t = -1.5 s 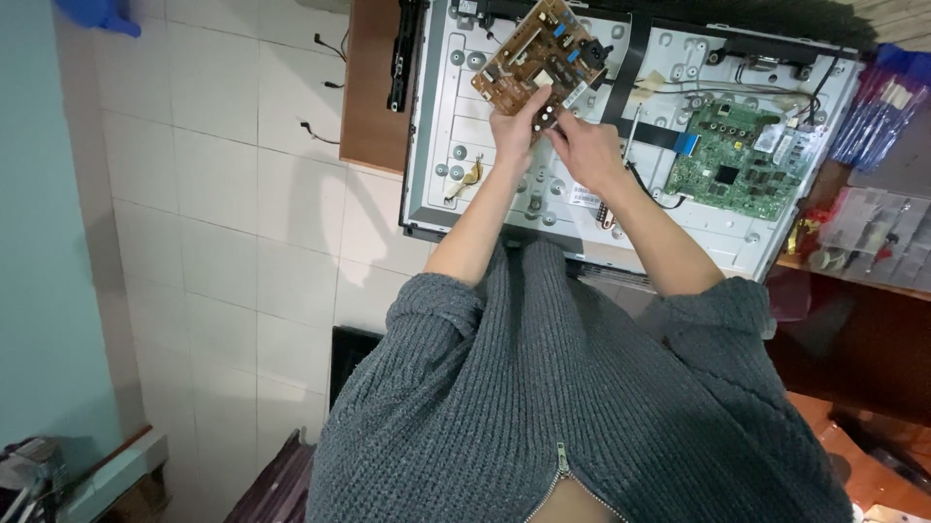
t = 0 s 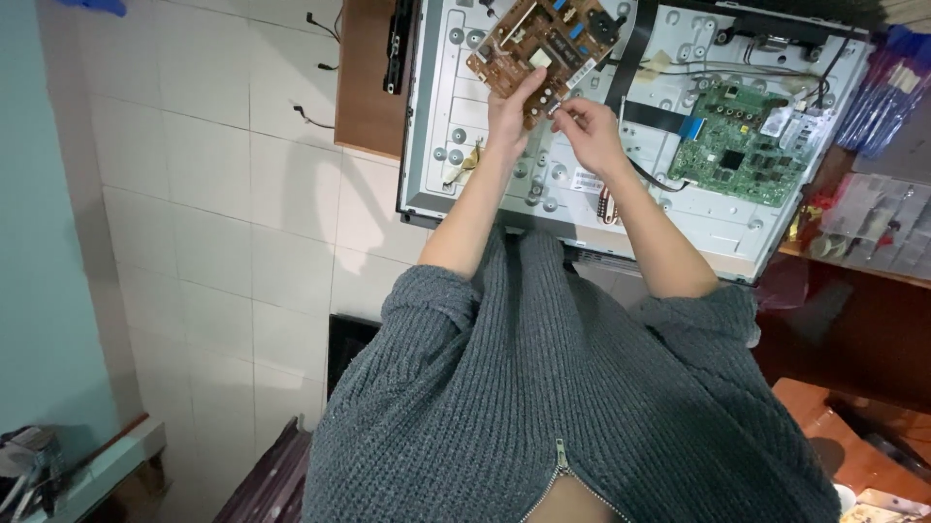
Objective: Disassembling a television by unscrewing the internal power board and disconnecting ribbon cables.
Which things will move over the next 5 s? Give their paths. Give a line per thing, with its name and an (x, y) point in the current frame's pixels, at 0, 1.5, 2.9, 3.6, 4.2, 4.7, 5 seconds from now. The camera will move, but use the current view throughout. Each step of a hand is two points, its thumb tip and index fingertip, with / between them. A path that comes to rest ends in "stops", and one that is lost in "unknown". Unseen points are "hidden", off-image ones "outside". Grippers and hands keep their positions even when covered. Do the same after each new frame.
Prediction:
brown power circuit board: (544, 52) (538, 63) (536, 86) (537, 79) (536, 83) (533, 81) (533, 73)
left hand: (546, 72)/(538, 65) (516, 74)/(529, 75) (539, 123)/(536, 122) (543, 134)/(565, 112) (513, 133)/(475, 125) (547, 72)/(529, 90) (551, 83)/(530, 87)
right hand: (556, 113)/(552, 121) (557, 114)/(560, 115) (557, 122)/(555, 129) (565, 122)/(567, 134) (570, 118)/(562, 127) (555, 122)/(555, 135) (543, 125)/(563, 122)

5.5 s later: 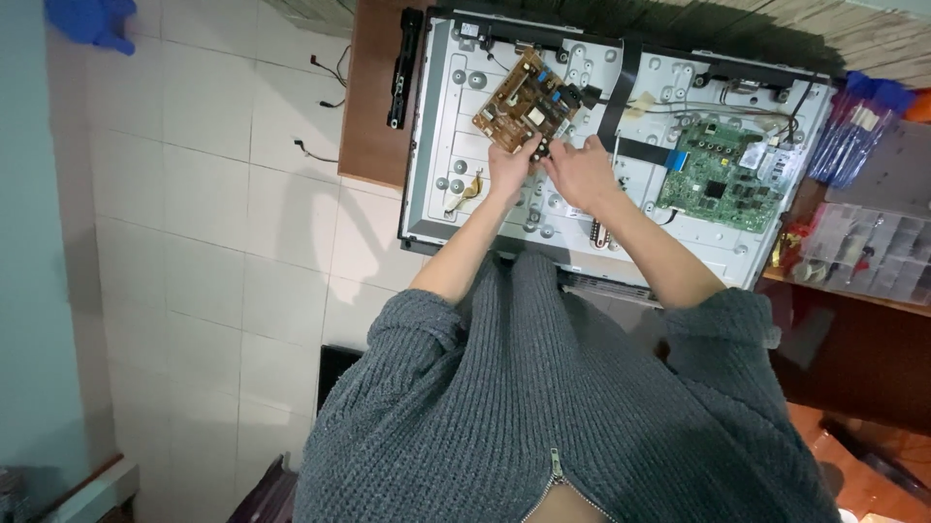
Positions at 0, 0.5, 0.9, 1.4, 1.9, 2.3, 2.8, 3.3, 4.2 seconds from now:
left hand: (541, 134)/(526, 130) (539, 132)/(527, 125) (527, 133)/(518, 127) (533, 137)/(522, 131) (535, 135)/(526, 128) (543, 121)/(519, 122) (535, 121)/(521, 117) (543, 116)/(530, 111) (542, 114)/(528, 106)
right hand: (541, 160)/(557, 159) (539, 167)/(557, 169) (535, 166)/(554, 166) (536, 166)/(556, 172) (539, 167)/(559, 172) (540, 159)/(557, 163) (547, 141)/(542, 156) (556, 134)/(552, 148) (557, 137)/(552, 150)

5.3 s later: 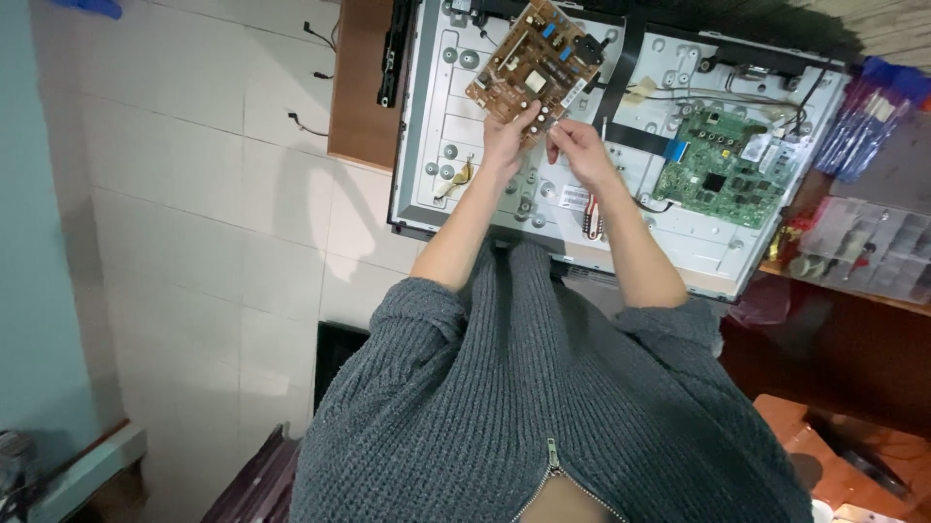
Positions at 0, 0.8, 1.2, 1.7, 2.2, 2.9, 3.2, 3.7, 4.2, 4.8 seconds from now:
right hand: (547, 127)/(545, 148) (551, 133)/(543, 147) (553, 130)/(545, 145) (543, 135)/(562, 134) (549, 134)/(562, 132) (539, 138)/(552, 133) (539, 130)/(548, 154) (544, 128)/(542, 151) (548, 128)/(550, 148) (555, 126)/(558, 148)

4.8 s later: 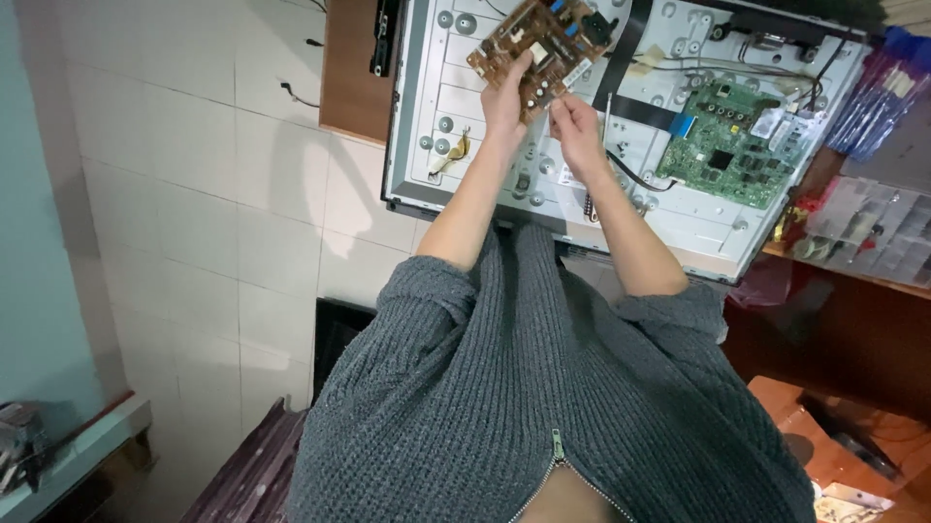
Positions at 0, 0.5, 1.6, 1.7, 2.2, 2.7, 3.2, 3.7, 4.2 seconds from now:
right hand: (554, 98)/(557, 123) (551, 104)/(546, 120) (544, 119)/(547, 113) (538, 120)/(548, 106) (538, 120)/(545, 115) (531, 121)/(553, 106) (535, 118)/(557, 118) (534, 117)/(554, 119) (540, 115)/(551, 112)

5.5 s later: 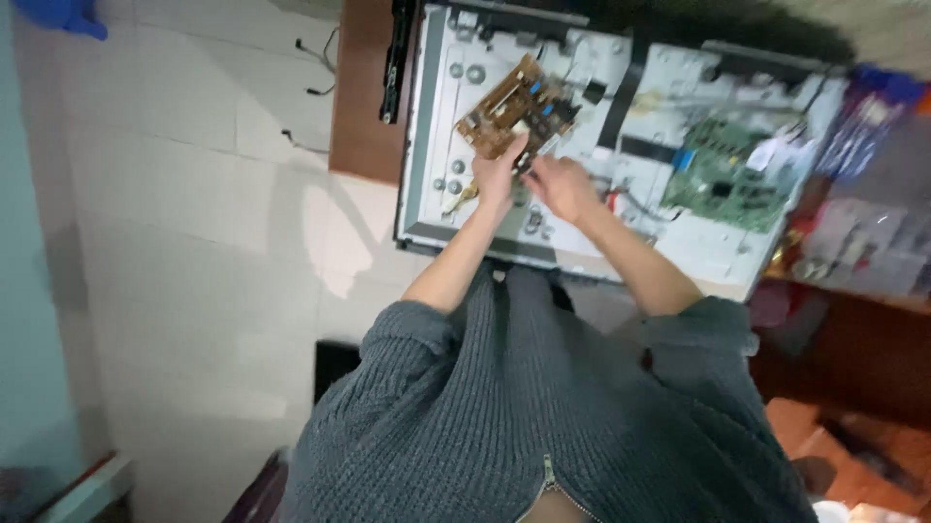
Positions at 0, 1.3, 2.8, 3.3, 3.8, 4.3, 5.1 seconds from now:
brown power circuit board: (515, 116) (514, 114) (522, 123) (535, 132) (532, 134) (534, 135) (526, 145)
black cable with white connector: (611, 193) (624, 195) (613, 181) (630, 180) (625, 188) stops
left hand: (529, 133)/(506, 134) (521, 124)/(505, 130) (484, 142)/(467, 148) (494, 98)/(501, 117) (504, 90)/(490, 122) (507, 92)/(500, 123) (518, 141)/(498, 111)
right hand: (522, 178)/(539, 175) (531, 171)/(539, 162) (542, 146)/(550, 163) (563, 150)/(584, 168) (558, 157)/(579, 174) (555, 164)/(572, 182) (547, 168)/(559, 185)

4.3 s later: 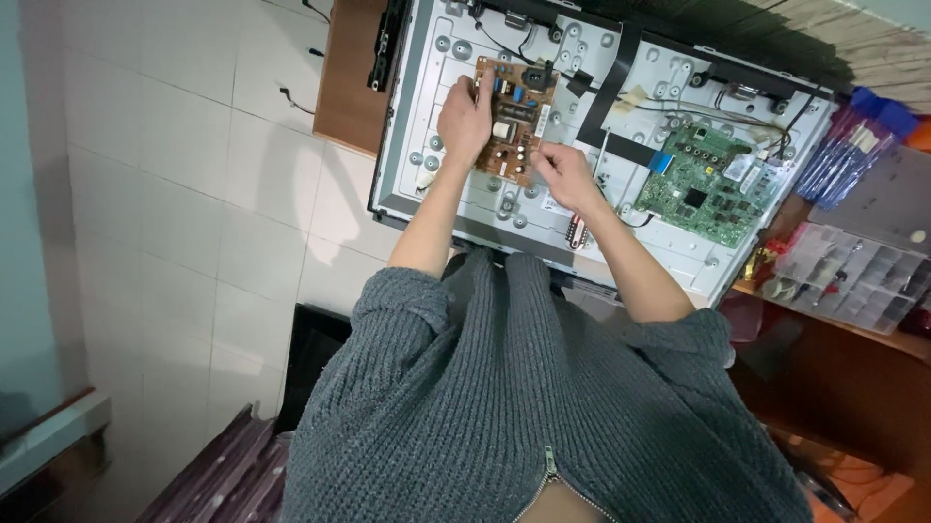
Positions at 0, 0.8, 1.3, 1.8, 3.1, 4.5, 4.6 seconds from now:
brown power circuit board: (512, 119) (507, 129) (507, 124) (509, 122) (493, 143) stops
left hand: (488, 71)/(480, 102) (499, 124)/(483, 90) (536, 170)/(524, 101) (533, 163)/(518, 102) (526, 171)/(511, 124) (517, 179)/(513, 127) (518, 176)/(513, 126)
right hand: (533, 152)/(548, 173) (527, 155)/(536, 174) (530, 157)/(538, 175) (525, 152)/(529, 171) (523, 172)/(533, 172) (516, 182)/(526, 175) (517, 179)/(525, 173)

